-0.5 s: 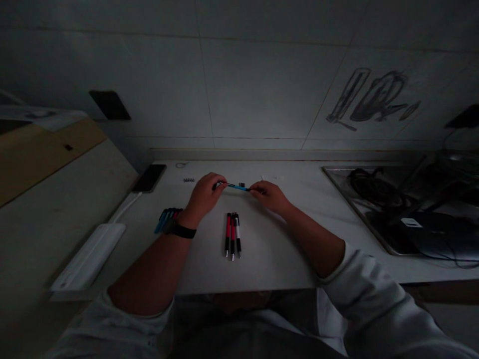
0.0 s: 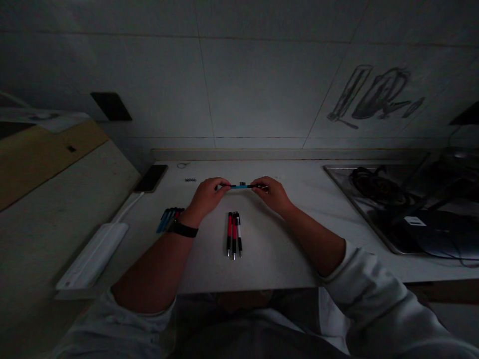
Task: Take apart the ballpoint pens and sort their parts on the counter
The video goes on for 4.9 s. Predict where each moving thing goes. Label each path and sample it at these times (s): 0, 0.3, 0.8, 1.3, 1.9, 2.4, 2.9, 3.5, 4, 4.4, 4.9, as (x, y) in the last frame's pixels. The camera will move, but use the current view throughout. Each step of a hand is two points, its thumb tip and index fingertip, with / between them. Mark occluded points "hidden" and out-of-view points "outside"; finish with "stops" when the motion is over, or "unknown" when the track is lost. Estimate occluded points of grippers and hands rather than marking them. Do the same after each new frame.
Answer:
blue pen barrel: (236, 186) (235, 185) (234, 186) (234, 186) (235, 187) (227, 177) (228, 192) (194, 185) (186, 218) stops
black pen grip section: (254, 186) (253, 185) (251, 187) (252, 188) (253, 191) (266, 184) (264, 188) (264, 189) (262, 190) stops
left hand: (229, 187)/(230, 186) (228, 186)/(229, 186) (227, 185)/(228, 186) (228, 185)/(228, 186) (229, 186)/(230, 187) (219, 178)/(221, 176) (226, 188)/(230, 188) (193, 172)/(193, 170) (196, 208)/(193, 206) (191, 212)/(187, 210) (204, 201)/(203, 197)

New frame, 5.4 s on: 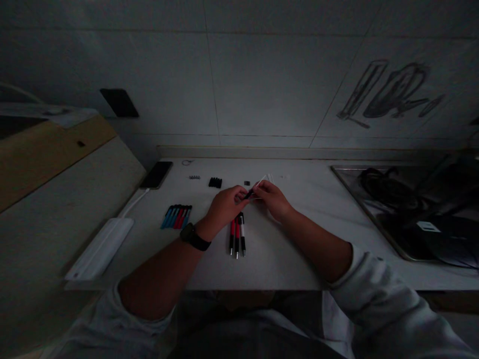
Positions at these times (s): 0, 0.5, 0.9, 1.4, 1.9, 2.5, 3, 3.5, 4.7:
black pen grip section: (249, 194) (242, 190) (241, 191) (241, 190) (241, 190) (240, 190) (232, 176) (231, 174) (238, 182)
white ink refill: (259, 182) (264, 181) (259, 183) (283, 164) (274, 182) hidden hidden hidden hidden
left hand: (248, 202)/(248, 196) (242, 195)/(241, 192) (245, 195)/(242, 191) (244, 194)/(240, 190) (243, 194)/(240, 190) (247, 193)/(243, 189) (235, 181)/(232, 178) (233, 179)/(231, 177) (233, 184)/(234, 184)
right hand: (253, 187)/(256, 189) (259, 181)/(262, 184) (251, 189)/(254, 190) (281, 171)/(280, 166) (278, 182)/(276, 180) (251, 189)/(250, 188) (259, 177)/(256, 177) (254, 181)/(254, 180) (243, 177)/(245, 188)

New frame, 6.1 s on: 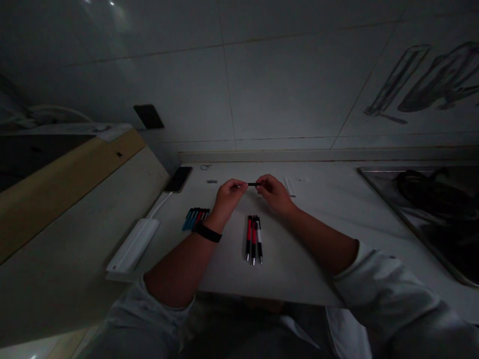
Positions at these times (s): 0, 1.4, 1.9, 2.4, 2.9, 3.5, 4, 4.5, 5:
black pen grip section: (253, 184) (256, 183) (255, 186) (255, 186) (255, 184) (253, 188) (238, 187) stops
right hand: (257, 188)/(257, 184) (260, 186)/(258, 183) (259, 187)/(256, 184) (259, 188)/(256, 185) (258, 186)/(255, 183) (256, 187)/(255, 179) (259, 198)/(257, 196) (262, 198)/(260, 195) (264, 186)/(262, 185)

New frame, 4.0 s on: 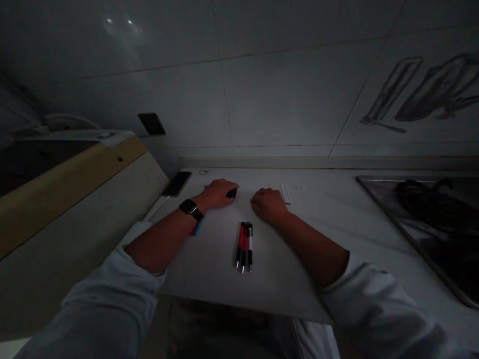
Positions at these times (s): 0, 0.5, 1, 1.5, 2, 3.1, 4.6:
left hand: (233, 199)/(239, 189) (233, 197)/(238, 192) (241, 188)/(244, 177) (248, 205)/(253, 201) (249, 208)/(255, 202) (246, 206)/(250, 197) (246, 207)/(250, 201)
right hand: (254, 204)/(253, 202) (257, 204)/(256, 202) (259, 192)/(256, 192) (313, 178)/(311, 178) (315, 188)/(310, 181) (310, 191)/(307, 181) (263, 230)/(264, 223)

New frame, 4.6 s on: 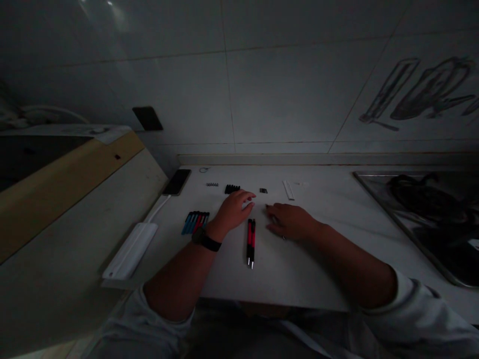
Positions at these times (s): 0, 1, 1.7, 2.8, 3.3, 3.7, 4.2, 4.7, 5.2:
white pen barrel: hidden (259, 195) (257, 195) (257, 197) (258, 199) (249, 188) (244, 200) (236, 195) (213, 221)
black pen grip section: hidden (274, 195) (273, 196) (272, 200) (277, 202) (291, 194) (290, 194) (288, 196) (287, 197)
left hand: (252, 204)/(256, 198) (250, 196)/(250, 194) (250, 196)/(250, 195) (250, 198)/(250, 197) (252, 199)/(252, 198) (243, 190)/(243, 188) (242, 199)/(245, 193) (233, 191)/(234, 186) (215, 210)/(220, 209)
right hand: (270, 226)/(270, 219) (276, 195)/(275, 197) (275, 197)/(275, 198) (272, 202)/(273, 202) (270, 205)/(270, 202) (282, 193)/(280, 194) (281, 194)/(281, 195) (280, 195)/(279, 197) (278, 197)/(277, 199)

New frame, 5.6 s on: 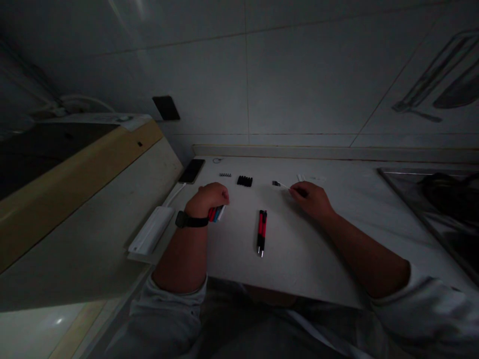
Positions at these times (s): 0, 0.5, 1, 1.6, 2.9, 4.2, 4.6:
black pen grip section: (300, 191) (300, 193) (275, 196) (267, 190) (270, 193) (267, 182) (267, 181)
white ink refill: (284, 186) (284, 186) (288, 186) (296, 183) (305, 183) hidden hidden
left hand: (229, 202)/(226, 201) (230, 197)/(230, 197) (275, 204)/(273, 199) (267, 195)/(265, 192) (270, 197)/(267, 193) (269, 187)/(263, 185) (268, 187)/(263, 184)
right hand: (291, 191)/(289, 192) (288, 189)/(287, 191) (281, 193)/(281, 193) (291, 184)/(291, 186) (311, 184)/(309, 182) (290, 174)/(287, 175) (284, 182)/(283, 182)

